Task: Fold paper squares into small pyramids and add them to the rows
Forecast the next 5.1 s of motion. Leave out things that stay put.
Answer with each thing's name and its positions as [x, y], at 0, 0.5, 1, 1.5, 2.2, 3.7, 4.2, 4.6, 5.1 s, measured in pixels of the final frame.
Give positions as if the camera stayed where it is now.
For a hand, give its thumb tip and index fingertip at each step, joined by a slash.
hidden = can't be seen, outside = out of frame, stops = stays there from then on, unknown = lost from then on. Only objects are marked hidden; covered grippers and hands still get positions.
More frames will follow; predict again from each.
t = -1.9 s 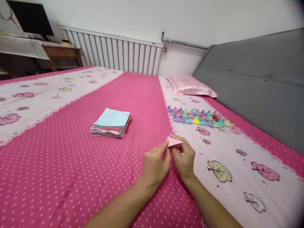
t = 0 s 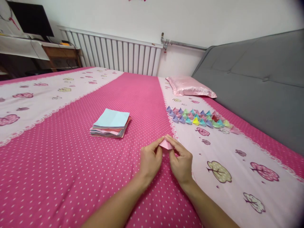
folded pink paper: [166, 144] [165, 141] [166, 143] [167, 146] [169, 148] [169, 151] [167, 150] [162, 142] [162, 142]
left hand: [162, 146]/[165, 137] [162, 142]/[164, 133] [168, 144]/[166, 134] [166, 143]/[168, 143] [167, 144]/[169, 146] [175, 159]/[169, 170] [173, 157]/[164, 163] [168, 145]/[168, 151] [169, 145]/[168, 152]
right hand: [171, 148]/[166, 136] [166, 144]/[163, 138] [169, 142]/[170, 134] [169, 142]/[167, 141] [172, 140]/[170, 141] [169, 143]/[169, 145] [169, 142]/[167, 143] [167, 145]/[165, 141] [170, 143]/[171, 147]

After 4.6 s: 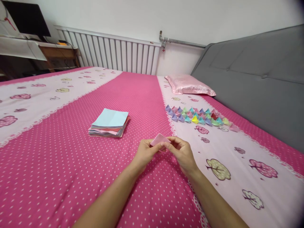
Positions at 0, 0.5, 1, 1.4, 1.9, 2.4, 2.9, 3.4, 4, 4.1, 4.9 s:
folded pink paper: [160, 141] [160, 141] [161, 144] [161, 148] [160, 149] [151, 165] [151, 149] stops
left hand: [166, 144]/[166, 150] [167, 144]/[167, 150] [169, 148]/[167, 155] [171, 151]/[165, 161] [163, 146]/[162, 151] [153, 162]/[151, 167] [144, 157]/[150, 152] [146, 154]/[152, 151] [148, 152]/[152, 152] [148, 152]/[152, 152] [150, 151]/[150, 150]
right hand: [165, 144]/[163, 140] [169, 142]/[169, 146] [168, 143]/[167, 147] [168, 143]/[166, 146] [164, 142]/[160, 137] [154, 162]/[151, 158] [155, 148]/[153, 147] [160, 155]/[155, 150] [157, 155]/[155, 153] [157, 155]/[155, 153] [155, 152]/[154, 146]

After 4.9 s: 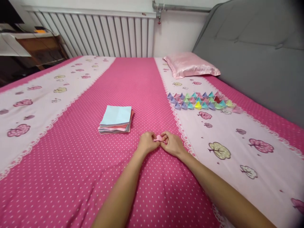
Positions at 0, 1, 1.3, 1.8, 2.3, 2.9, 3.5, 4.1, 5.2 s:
right hand: [161, 141]/[160, 136] [165, 141]/[159, 137] [165, 141]/[160, 137] [165, 141]/[160, 139] [162, 138]/[162, 143] [165, 140]/[162, 137] [162, 141]/[162, 140] [163, 141]/[162, 139] [161, 141]/[162, 143]

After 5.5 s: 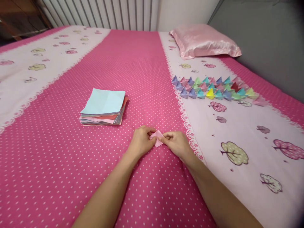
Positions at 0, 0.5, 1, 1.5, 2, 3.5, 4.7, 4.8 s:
folded pink paper: [158, 138] [158, 137] [162, 138] [163, 140] [160, 139] [163, 126] stops
left hand: [154, 138]/[156, 135] [155, 139]/[154, 143] [156, 141]/[158, 144] [161, 143]/[163, 138] [163, 135]/[159, 138] [158, 129]/[157, 133] [163, 134]/[162, 136] [162, 134]/[161, 135]
right hand: [159, 137]/[159, 140] [160, 137]/[159, 138] [163, 139]/[163, 141] [162, 139]/[162, 140] [161, 139]/[163, 142] [162, 134]/[163, 130] [164, 133]/[163, 121] [164, 133]/[164, 121]

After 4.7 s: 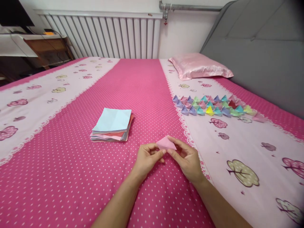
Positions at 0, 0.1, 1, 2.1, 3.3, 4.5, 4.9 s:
folded pink paper: [166, 143] [166, 144] [168, 147] [165, 145] [165, 152] [166, 148] [164, 145]
left hand: [169, 151]/[168, 152] [168, 151]/[167, 152] [168, 151]/[165, 147] [166, 149]/[162, 149] [168, 151]/[167, 148] [166, 148]/[166, 150] [164, 148]/[164, 150]
right hand: [169, 150]/[168, 138] [169, 150]/[169, 138] [175, 149]/[169, 146] [170, 150]/[168, 149] [169, 150]/[170, 143] [167, 150]/[166, 151] [167, 150]/[165, 149]

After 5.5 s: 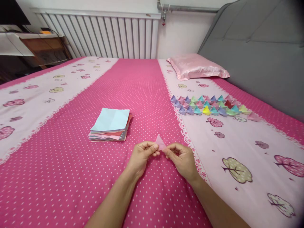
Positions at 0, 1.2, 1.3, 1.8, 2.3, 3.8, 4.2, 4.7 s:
folded pink paper: [160, 143] [166, 152] [164, 149] [162, 148] [168, 149] [164, 150] stops
left hand: [160, 146]/[159, 148] [165, 149]/[165, 153] [162, 146]/[164, 150] [160, 145]/[162, 149] [169, 153]/[173, 146] [169, 152]/[167, 156] stops
right hand: [164, 149]/[164, 152] [171, 143]/[167, 147] [171, 142]/[166, 143] [166, 147]/[162, 142] [168, 149]/[164, 146] [167, 146]/[166, 146] [166, 147]/[166, 148] [165, 148]/[163, 146]

